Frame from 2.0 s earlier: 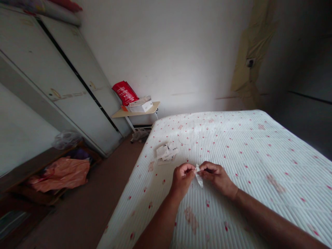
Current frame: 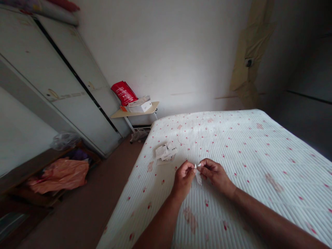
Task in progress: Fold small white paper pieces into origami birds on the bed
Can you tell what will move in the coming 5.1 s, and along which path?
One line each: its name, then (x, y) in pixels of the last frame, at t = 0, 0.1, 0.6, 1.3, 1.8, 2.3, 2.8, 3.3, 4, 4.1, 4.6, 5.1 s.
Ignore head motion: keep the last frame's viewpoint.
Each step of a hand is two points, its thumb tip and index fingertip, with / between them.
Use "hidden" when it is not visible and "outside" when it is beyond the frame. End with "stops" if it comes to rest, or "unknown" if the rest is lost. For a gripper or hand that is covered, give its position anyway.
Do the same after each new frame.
right hand: (199, 166)/(201, 170) (199, 166)/(201, 170) (198, 166)/(200, 170) (202, 168)/(202, 172) (202, 170)/(202, 173) (202, 174)/(202, 175) (199, 171)/(198, 172) stops

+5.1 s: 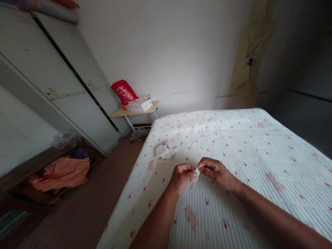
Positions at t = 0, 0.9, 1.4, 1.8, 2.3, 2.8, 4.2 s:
left hand: (198, 175)/(194, 172) (196, 173)/(193, 172) (198, 174)/(195, 173) (193, 169)/(193, 170) (195, 170)/(195, 171) (194, 167)/(193, 169) (194, 166)/(196, 166)
right hand: (201, 168)/(200, 172) (201, 167)/(199, 170) (200, 168)/(202, 172) (199, 167)/(199, 166) (196, 171)/(198, 173) (197, 168)/(202, 171) (199, 166)/(203, 169)

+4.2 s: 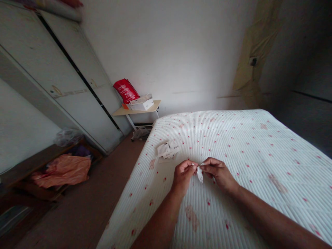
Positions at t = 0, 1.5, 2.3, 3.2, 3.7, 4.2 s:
left hand: (196, 166)/(198, 166) (197, 167)/(197, 168) (197, 170)/(195, 169) (195, 170)/(197, 170) (196, 169)/(196, 170) (191, 169)/(193, 171)

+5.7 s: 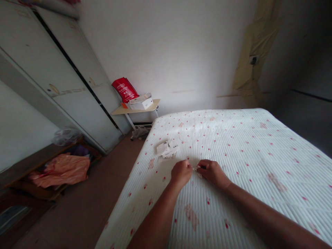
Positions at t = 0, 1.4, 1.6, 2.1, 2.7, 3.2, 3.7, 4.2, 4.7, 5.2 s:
left hand: (189, 166)/(190, 170) (189, 167)/(191, 168) (188, 167)/(191, 166) (189, 167)/(191, 170) (191, 166)/(194, 169) (193, 170)/(196, 163) (193, 170)/(197, 166) (193, 170)/(197, 168) (193, 171)/(196, 166) (193, 171)/(196, 163)

